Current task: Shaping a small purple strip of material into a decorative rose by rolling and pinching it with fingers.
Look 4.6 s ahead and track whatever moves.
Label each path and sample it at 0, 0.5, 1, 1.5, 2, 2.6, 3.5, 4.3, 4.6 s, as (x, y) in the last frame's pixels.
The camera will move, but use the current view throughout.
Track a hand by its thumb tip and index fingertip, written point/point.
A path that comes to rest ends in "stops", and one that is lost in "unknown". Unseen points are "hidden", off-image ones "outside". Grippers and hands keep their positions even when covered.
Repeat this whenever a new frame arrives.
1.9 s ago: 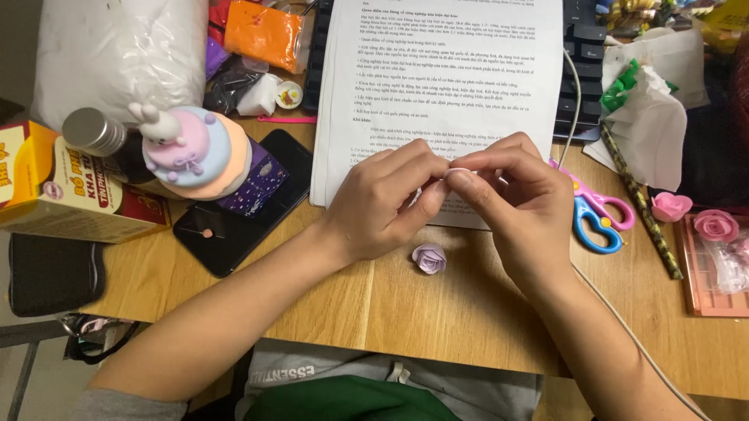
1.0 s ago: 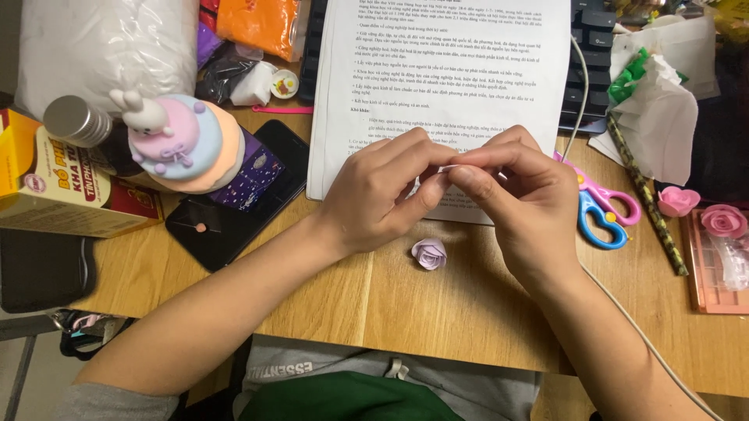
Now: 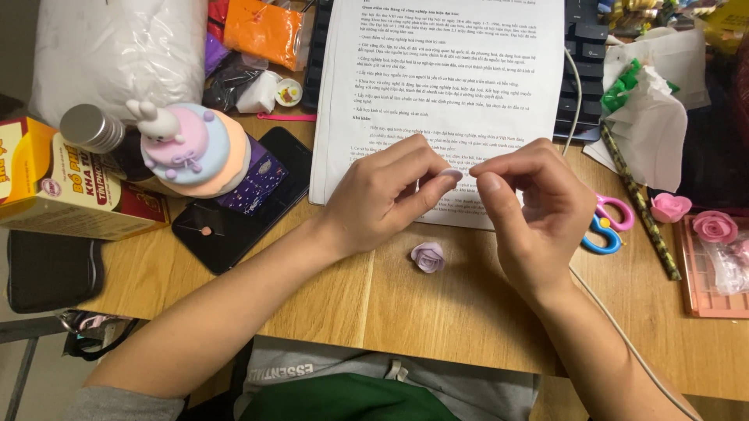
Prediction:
left hand: (449, 182)/(441, 191) (448, 186)/(458, 172) (447, 191)/(458, 176) (442, 181)/(457, 164) (442, 180)/(441, 188) (435, 186)/(424, 198) (446, 185)/(463, 173) (442, 185)/(456, 178) (445, 186)/(456, 178)
right hand: (487, 172)/(482, 177) (463, 160)/(464, 162) (460, 170)/(464, 161) (460, 176)/(460, 161) (462, 171)/(464, 166) (442, 184)/(449, 173) (460, 175)/(465, 172) (449, 180)/(458, 158) (453, 175)/(460, 172)

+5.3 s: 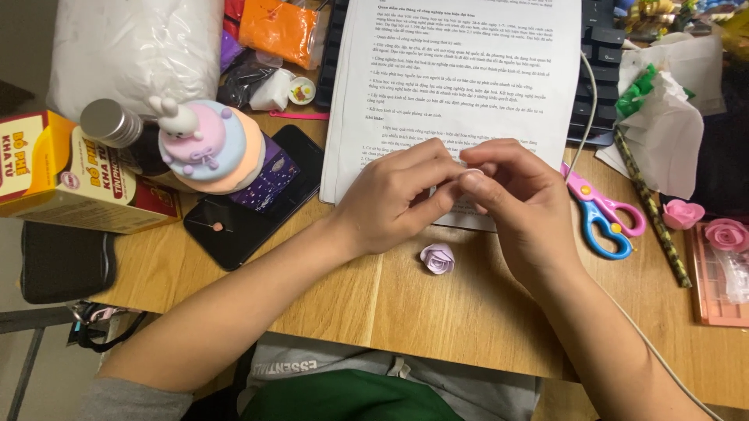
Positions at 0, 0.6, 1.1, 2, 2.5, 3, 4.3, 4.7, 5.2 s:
small lilac clay petal: (472, 173) (471, 170) (423, 122) (441, 150) (454, 145) (455, 143) (460, 146) (458, 154) (452, 148)
left hand: (460, 191)/(471, 182) (453, 175)/(471, 172) (425, 137)/(436, 145) (441, 144)/(443, 174) (446, 161)/(457, 156) (448, 156)/(457, 162) (447, 156)/(454, 164) (450, 166)/(455, 167) (450, 167)/(451, 172)
right hand: (468, 179)/(469, 160) (488, 176)/(501, 140) unknown

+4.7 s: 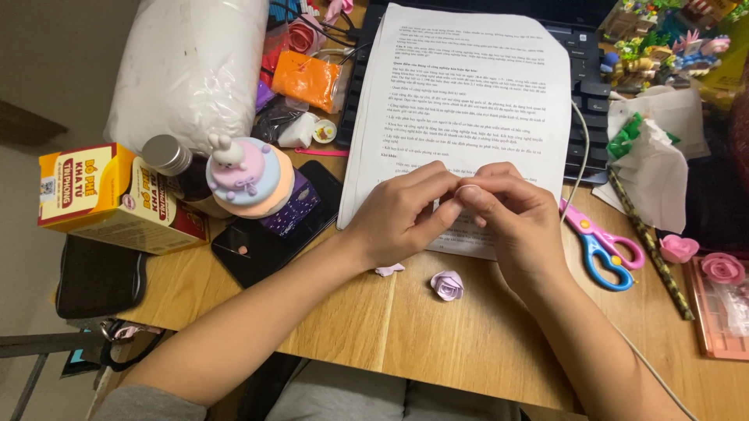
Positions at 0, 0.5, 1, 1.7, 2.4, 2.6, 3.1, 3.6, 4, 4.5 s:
small lilac clay petal: (466, 188) (461, 183) (455, 177) (461, 179) (463, 181) (468, 183) (471, 182) (469, 188) (468, 182) (464, 189)
left hand: (458, 198)/(463, 200) (458, 200)/(459, 204) (451, 175)/(456, 196) (459, 187)/(460, 199) (456, 185)/(461, 192) (457, 184)/(467, 191) (458, 196)/(474, 191) (458, 186)/(468, 197) (452, 187)/(462, 209) (461, 195)/(458, 212)
right hand: (467, 190)/(465, 180) (461, 192)/(458, 175) (500, 171)/(473, 169) (471, 188)/(471, 185) (470, 183)/(470, 179) (461, 188)/(468, 171) (471, 185)/(471, 176) (514, 166)/(483, 163) (465, 184)/(462, 173) (481, 179)/(459, 175)

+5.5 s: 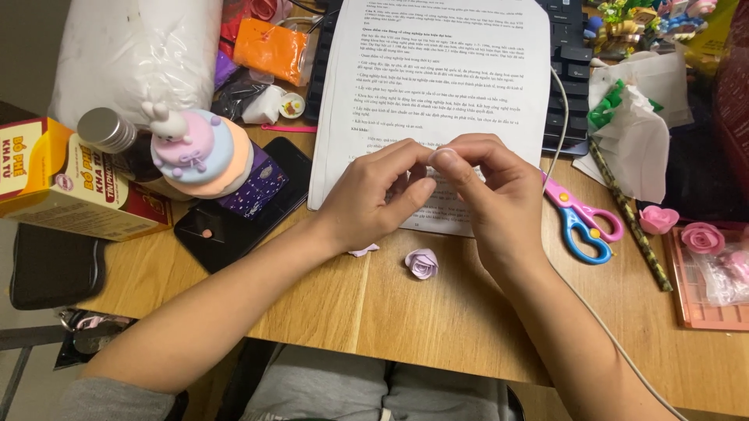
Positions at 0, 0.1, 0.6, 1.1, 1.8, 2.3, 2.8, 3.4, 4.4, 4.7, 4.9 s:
small lilac clay petal: (442, 152) (453, 144) (513, 116) (503, 123) (507, 117) (510, 115) (488, 126) (474, 133) (456, 147) stops
lilac clay rose: (421, 263) (421, 263) (421, 263) (421, 268) (421, 265) (437, 245) (412, 140) (405, 139) (408, 138) (404, 131) (406, 137)
left hand: (434, 178)/(439, 176) (435, 178)/(444, 171) (430, 230)/(432, 210) (419, 278)/(429, 240) (421, 276)/(420, 254) (440, 250)/(447, 229) (413, 138)/(418, 129) (405, 133)/(415, 131) (418, 140)/(430, 121) (403, 121)/(426, 106) (404, 122)/(429, 115)
right hand: (440, 153)/(441, 152) (454, 143)/(456, 142) (519, 107)/(524, 99) (510, 113)/(509, 105) (503, 114)/(509, 101) (504, 113)/(506, 108) (482, 123)/(486, 114) (468, 133)/(469, 125) (451, 146)/(452, 138) (454, 146)/(455, 137) (450, 151)/(455, 131)

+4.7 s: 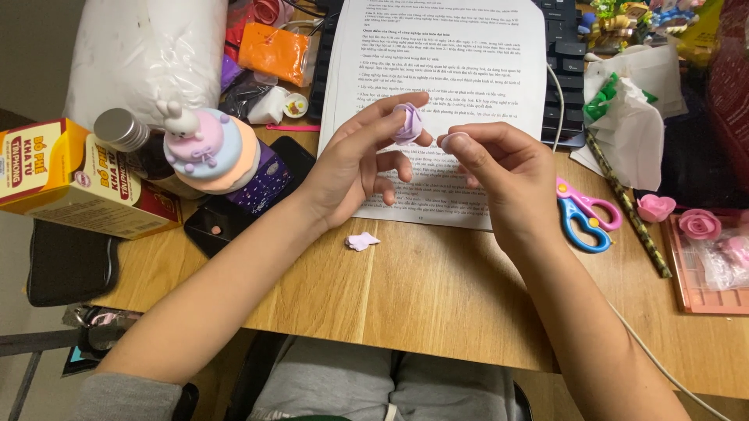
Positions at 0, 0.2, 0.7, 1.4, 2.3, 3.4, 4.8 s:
small lilac clay petal: (451, 140) (452, 141) (457, 143) (458, 138) (462, 142) (424, 164) (483, 117)
lilac clay rose: (406, 123) (408, 129) (405, 131) (405, 131) (401, 130) (395, 121) (427, 165)
left hand: (405, 112)/(427, 99) (406, 114)/(430, 108) (403, 113)/(431, 113) (402, 115)/(430, 116) (403, 115)/(423, 125) (399, 110)/(418, 112) (439, 169)/(454, 147)
right hand: (454, 137)/(455, 129) (451, 142)/(455, 123) (446, 148)/(450, 134) (448, 144)/(465, 109) (448, 144)/(458, 131) (412, 171)/(420, 155) (476, 121)/(475, 115)

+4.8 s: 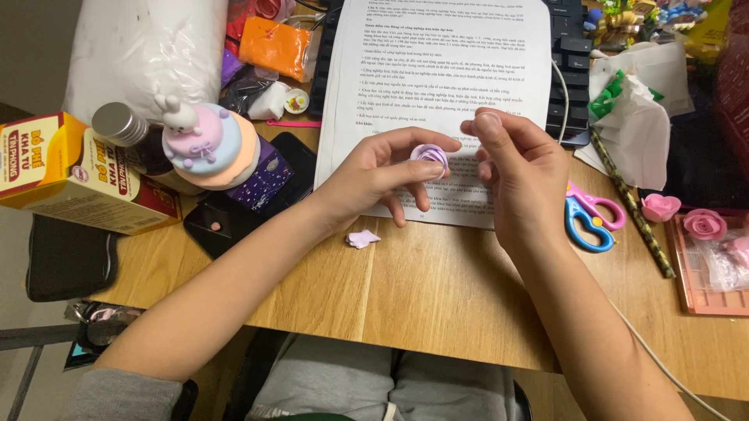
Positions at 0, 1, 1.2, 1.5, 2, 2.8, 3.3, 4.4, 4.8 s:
small lilac clay petal: (487, 113) (485, 119) (477, 123) (476, 121) (480, 118) (479, 122) (475, 124) (481, 124) (485, 122)
lilac clay rose: (429, 161) (425, 147) (427, 145) (428, 137) (429, 135) (429, 135) (425, 130) (433, 125) (436, 125)
left hand: (441, 165)/(457, 143) (412, 142)/(450, 133) (414, 162)/(453, 129) (421, 177)/(447, 118) (435, 163)/(448, 114) (442, 161)/(445, 126) (437, 158)/(432, 118) (439, 152)/(436, 112) (433, 150)/(434, 115)
right hand: (479, 117)/(478, 111) (476, 118)/(478, 116) (472, 122)/(471, 120) (475, 123)/(474, 122) (477, 119)/(474, 120) (478, 122)/(474, 121) (473, 125)/(470, 128) (479, 122)/(475, 124) (484, 121)/(481, 123)

